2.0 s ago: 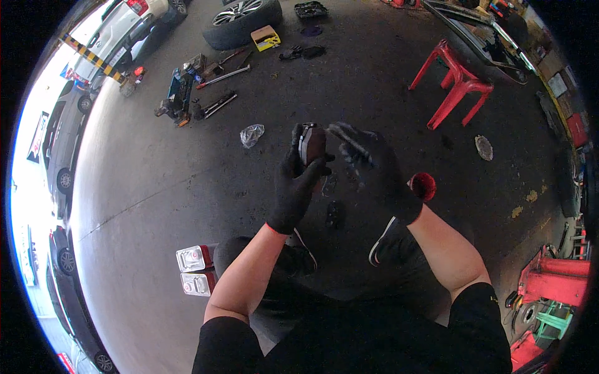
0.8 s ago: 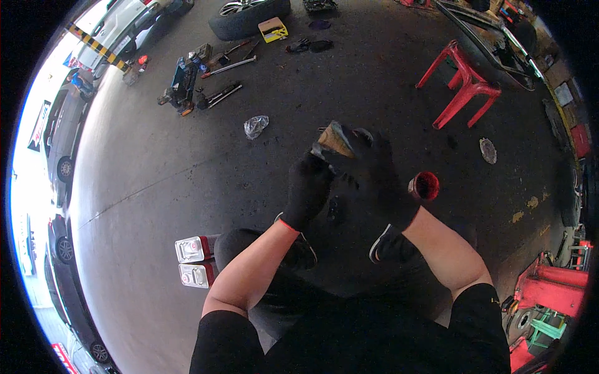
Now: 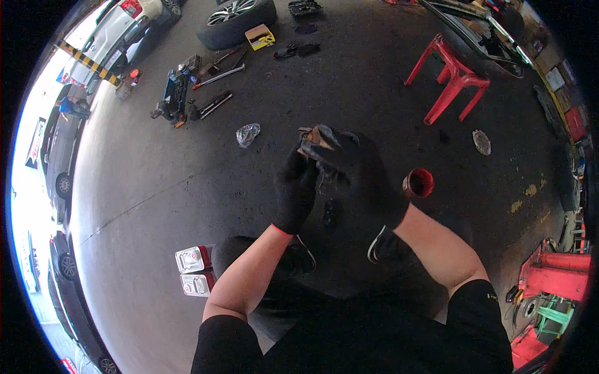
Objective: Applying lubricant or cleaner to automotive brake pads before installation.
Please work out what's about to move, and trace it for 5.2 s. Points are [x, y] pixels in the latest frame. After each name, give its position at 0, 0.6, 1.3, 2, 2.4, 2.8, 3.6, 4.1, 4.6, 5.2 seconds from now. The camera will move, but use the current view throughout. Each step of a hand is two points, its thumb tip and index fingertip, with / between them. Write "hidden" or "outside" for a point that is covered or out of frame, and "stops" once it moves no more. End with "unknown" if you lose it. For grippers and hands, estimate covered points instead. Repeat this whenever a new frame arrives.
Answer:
brake pad: [309, 143] [307, 144] [312, 160] [298, 180] [293, 179] [298, 178] [297, 167] [298, 174] [306, 137] [336, 147]
piece of sandpaper: [316, 138] [325, 133] [339, 123] [311, 155] [306, 164] [310, 149] [302, 183] [299, 156] [321, 136] [347, 114]
left hand: [316, 158]/[315, 143] [316, 161]/[314, 145] [304, 149]/[314, 137] [291, 152]/[306, 139] [285, 151]/[299, 138] [291, 157]/[304, 145] [290, 146]/[305, 147] [292, 149]/[302, 141] [297, 144]/[297, 129] [323, 157]/[333, 151]
right hand: [328, 160]/[316, 138] [327, 157]/[314, 136] [347, 135]/[338, 120] [326, 178]/[304, 163] [324, 185]/[307, 161] [325, 169]/[309, 150] [313, 192]/[299, 173] [319, 179]/[306, 164] [337, 148]/[316, 152] [355, 123]/[337, 122]

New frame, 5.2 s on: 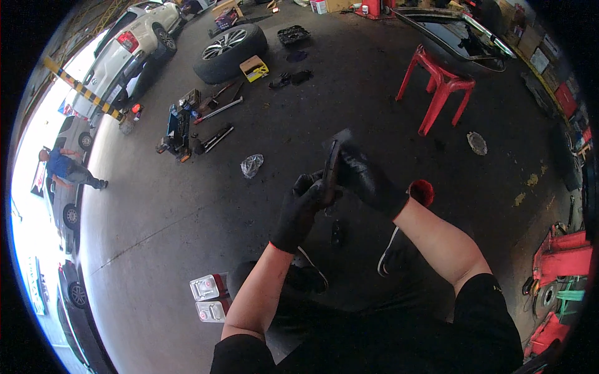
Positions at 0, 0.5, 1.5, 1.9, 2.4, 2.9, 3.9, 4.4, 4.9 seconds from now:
brake pad: [332, 172] [319, 185] [320, 181] [323, 189] [319, 182] [319, 184] [318, 181] [312, 179] [309, 179]
piece of sandpaper: [339, 140] [325, 147] [325, 152] [319, 159] [326, 152] [321, 159] [332, 149] [311, 156] [306, 156]
left hand: [321, 183]/[330, 176] [302, 177]/[323, 167] [314, 181]/[315, 160] [317, 181]/[320, 165] [320, 183]/[320, 164] [319, 187]/[319, 170] [319, 189]/[315, 165] [317, 188]/[313, 164] [315, 190]/[309, 166]
right hand: [347, 148]/[331, 149] [332, 170]/[325, 146] [339, 171]/[326, 151] [333, 179]/[314, 163] [340, 168]/[327, 151] [332, 182]/[316, 163] [341, 170]/[328, 150] [329, 175]/[311, 158] [327, 176]/[311, 159]

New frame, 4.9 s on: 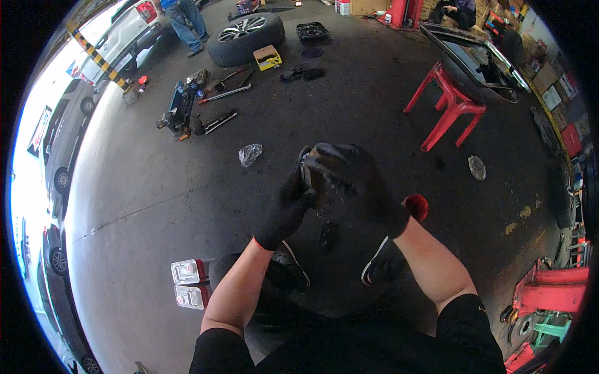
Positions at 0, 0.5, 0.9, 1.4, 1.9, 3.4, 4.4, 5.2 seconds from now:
brake pad: [312, 178] [323, 178] [312, 178] [301, 182] [322, 185] [286, 179] [298, 191] [273, 179]
piece of sandpaper: [314, 154] [324, 158] [328, 156] [333, 154] [337, 151] [286, 159] [295, 161] [321, 162]
left hand: [316, 190]/[313, 165] [323, 191]/[317, 160] [331, 190]/[331, 165] [319, 190]/[321, 168] [324, 191]/[318, 156] [290, 184]/[292, 160] [281, 169]/[297, 164] [248, 162]/[260, 158]
right hand: [332, 178]/[319, 158] [338, 177]/[331, 155] [347, 174]/[335, 156] [323, 181]/[313, 164] [349, 166]/[341, 147] [305, 177]/[293, 156] [315, 180]/[302, 161] [332, 172]/[324, 156]

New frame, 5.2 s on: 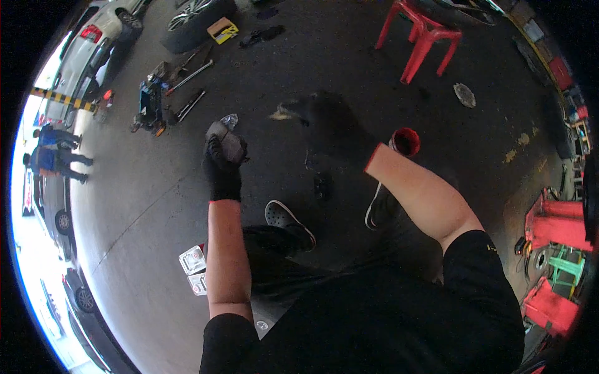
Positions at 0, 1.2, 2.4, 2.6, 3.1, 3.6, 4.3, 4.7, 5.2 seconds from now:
brake pad: [226, 143] [348, 204] [339, 194] stops
brake pad: [322, 186] [322, 186] [282, 146] [270, 136] [260, 152] [268, 141] [265, 141] [280, 136] [266, 139]
piece of sandpaper: [283, 112] [355, 65] [276, 81] [275, 98] [256, 130] [273, 114] [264, 132] [285, 113] [257, 140]
left hand: [213, 135]/[226, 126] [347, 201]/[344, 198] [287, 138]/[292, 139] [256, 123]/[273, 120] [230, 119]/[277, 115] [235, 121]/[278, 119] [239, 119]/[279, 116] [243, 121]/[282, 123] [239, 117]/[279, 117]
right hand: [297, 120]/[284, 106] [377, 80]/[368, 67] [307, 86]/[294, 74] [296, 102]/[279, 88] [286, 142]/[257, 129] [285, 140]/[258, 125] [283, 144]/[259, 130] [294, 130]/[274, 119] [284, 140]/[265, 130]

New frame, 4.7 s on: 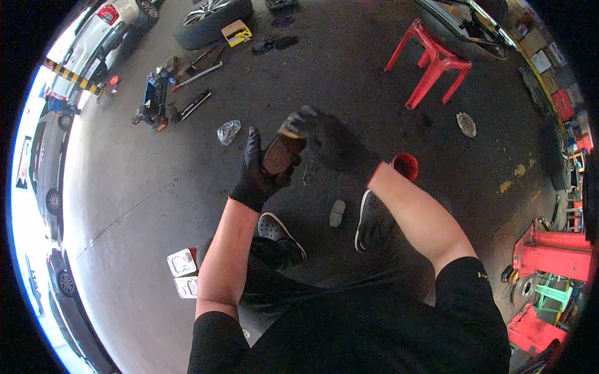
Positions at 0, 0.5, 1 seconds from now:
brake pad: [283, 152] [267, 152] [282, 143]
piece of sandpaper: [291, 130] [261, 155] [270, 141]
left hand: [247, 132]/[285, 139] [245, 128]/[284, 133] [244, 126]/[283, 127]
right hand: [297, 148]/[279, 135] [288, 158]/[270, 146] [287, 146]/[274, 134]

